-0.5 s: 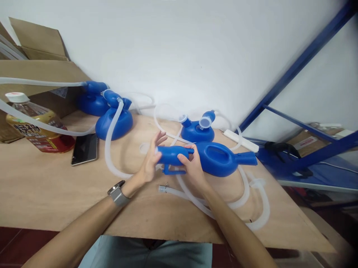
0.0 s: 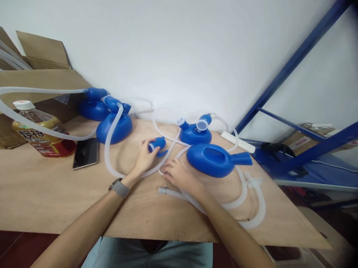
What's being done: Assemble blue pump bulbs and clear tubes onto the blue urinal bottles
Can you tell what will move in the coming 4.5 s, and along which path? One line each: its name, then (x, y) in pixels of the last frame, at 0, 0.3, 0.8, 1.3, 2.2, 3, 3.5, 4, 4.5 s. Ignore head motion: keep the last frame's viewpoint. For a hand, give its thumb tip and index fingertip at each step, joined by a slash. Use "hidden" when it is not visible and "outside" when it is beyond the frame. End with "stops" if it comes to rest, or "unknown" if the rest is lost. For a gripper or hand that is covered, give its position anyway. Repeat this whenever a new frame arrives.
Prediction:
blue pump bulb with handle: (158, 145) (157, 146) (157, 148) (157, 148) (157, 148) (156, 145) (157, 144) (164, 150) (165, 155)
white plastic ring: (150, 147) (149, 147) (151, 155) (151, 155) (151, 155) (156, 153) (153, 152) (148, 151) (149, 154)
white plastic ring: (162, 170) (178, 156) (250, 157) (248, 155) stops
left hand: (158, 146)/(155, 140) (161, 154)/(160, 144) (199, 164)/(200, 146) (211, 166)/(207, 142) (205, 161)/(201, 139) (154, 150)/(155, 146) (154, 147)/(153, 144) (160, 157)/(157, 136) (164, 161)/(156, 141)
right hand: (163, 176)/(163, 175) (184, 160)/(181, 163) (251, 159)/(249, 158) (253, 153)/(238, 146) (239, 160)/(255, 145) (164, 153)/(154, 143) (151, 153)/(155, 138) (169, 147)/(172, 135) (169, 154)/(175, 148)

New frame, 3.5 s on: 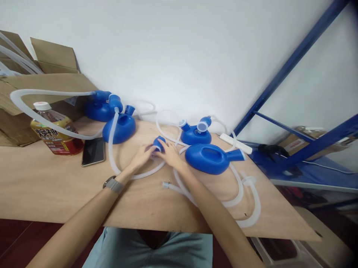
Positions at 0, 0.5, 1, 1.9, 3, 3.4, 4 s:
blue pump bulb with handle: (159, 144) (167, 149) (168, 154) (167, 148) (164, 164) (161, 156) (161, 155)
translucent cap with tether: hidden (150, 151) (153, 152) (158, 154) (162, 174) (162, 164) (163, 164)
left hand: (157, 147)/(156, 145) (164, 155)/(161, 137) (167, 159)/(159, 141) (170, 159)/(163, 147) (170, 179)/(172, 156) (168, 164)/(166, 147) (170, 165)/(165, 149)
right hand: (154, 153)/(158, 139) (172, 147)/(174, 136) (172, 153)/(177, 148) (174, 149)/(177, 140) (164, 182)/(167, 152) (176, 153)/(174, 144) (176, 150)/(175, 155)

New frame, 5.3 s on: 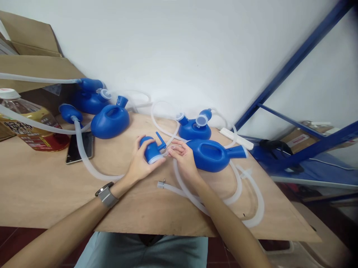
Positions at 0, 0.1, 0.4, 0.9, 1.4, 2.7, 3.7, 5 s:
blue pump bulb with handle: (152, 150) (152, 151) (152, 151) (154, 152) (153, 152) (141, 142) (145, 145) (145, 145)
blue urinal bottle: (209, 155) (209, 155) (209, 155) (209, 155) (209, 155) (209, 155) (221, 158) (212, 159)
clear tube with end cap: (204, 210) (204, 210) (204, 210) (204, 210) (204, 210) (204, 210) (213, 206) (201, 209)
translucent cap with tether: (157, 159) (158, 160) (158, 160) (160, 162) (160, 163) (149, 151) (153, 152) (153, 152)
left hand: (164, 158)/(156, 143) (165, 159)/(156, 144) (165, 159)/(157, 143) (167, 160)/(159, 144) (166, 161)/(159, 145) (154, 150)/(148, 138) (217, 154)/(209, 139) (223, 149)/(206, 144)
right hand: (168, 149)/(172, 143) (165, 151)/(170, 148) (168, 149)/(168, 146) (165, 150)/(169, 147) (167, 148)/(171, 151) (209, 141)/(206, 137) (255, 156)/(247, 149) (226, 146)/(228, 135)

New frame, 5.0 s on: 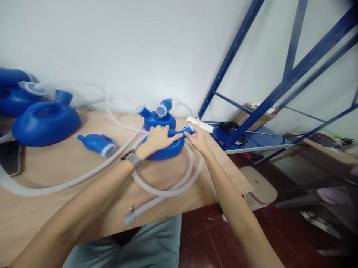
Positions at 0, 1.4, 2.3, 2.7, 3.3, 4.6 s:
clear tube with end cap: (165, 194) (170, 186) stops
left hand: (180, 135)/(168, 134) (185, 131)/(171, 138) (182, 135)/(170, 138) (183, 134)/(170, 139) (181, 131)/(170, 138) (179, 127)/(172, 132)
right hand: (184, 132)/(186, 121) (181, 133)/(188, 125) (182, 125)/(189, 127) (183, 125)/(189, 127) (183, 126)/(190, 127) (179, 175)/(180, 154)

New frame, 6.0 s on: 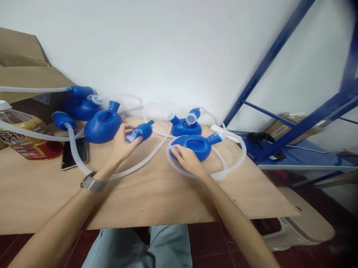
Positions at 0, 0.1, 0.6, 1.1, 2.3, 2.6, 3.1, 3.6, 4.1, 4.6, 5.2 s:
blue pump bulb with handle: (142, 132) (149, 142) (149, 148) (150, 151) (152, 152) (148, 146) (152, 149) stops
clear tube with end cap: (219, 176) (220, 172) (218, 168) (214, 164) (214, 164) (214, 163) (216, 165) stops
translucent cap with tether: (131, 137) (133, 139) (131, 146) (132, 148) (137, 148) hidden hidden hidden (135, 149) stops
left hand: (139, 137)/(135, 130) (142, 140)/(140, 132) (140, 149)/(142, 142) (142, 152)/(144, 145) (150, 143)/(145, 148) (142, 137)/(141, 143) (146, 140)/(144, 145) (146, 141)/(145, 146) (149, 142)/(147, 147) (150, 143)/(147, 149) (148, 142)/(146, 149)
right hand: (173, 149)/(169, 148) (173, 149)/(171, 150) (174, 155)/(168, 152) (175, 157)/(170, 152) (168, 161)/(165, 154) (174, 156)/(171, 156) (172, 150)/(170, 148) (172, 152)/(169, 151) (172, 153)/(171, 155) (172, 152)/(170, 149) (172, 152)/(171, 150)

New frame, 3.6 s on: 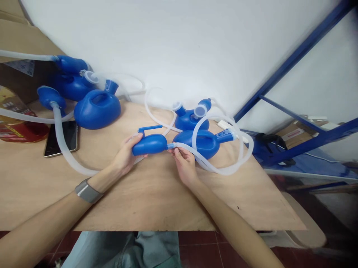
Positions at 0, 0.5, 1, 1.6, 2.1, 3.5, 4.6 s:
blue pump bulb with handle: (151, 144) (153, 146) (154, 146) (154, 144) (153, 146) (169, 108) (220, 133)
blue urinal bottle: (199, 143) (199, 143) (199, 143) (199, 143) (199, 143) (175, 146) (203, 153)
clear tube with end cap: (227, 171) (227, 171) (228, 170) (231, 172) (231, 173) (182, 204) (226, 218)
left hand: (145, 133)/(143, 138) (148, 135)/(145, 140) (150, 136)/(145, 143) (147, 134)/(144, 142) (145, 135)/(141, 142) (184, 107)/(174, 107) (177, 129)/(170, 127)
right hand: (174, 148)/(171, 146) (174, 150)/(173, 150) (174, 149)/(172, 144) (175, 149)/(174, 146) (172, 149)/(172, 147) (214, 153)/(215, 143) (208, 165)/(211, 155)

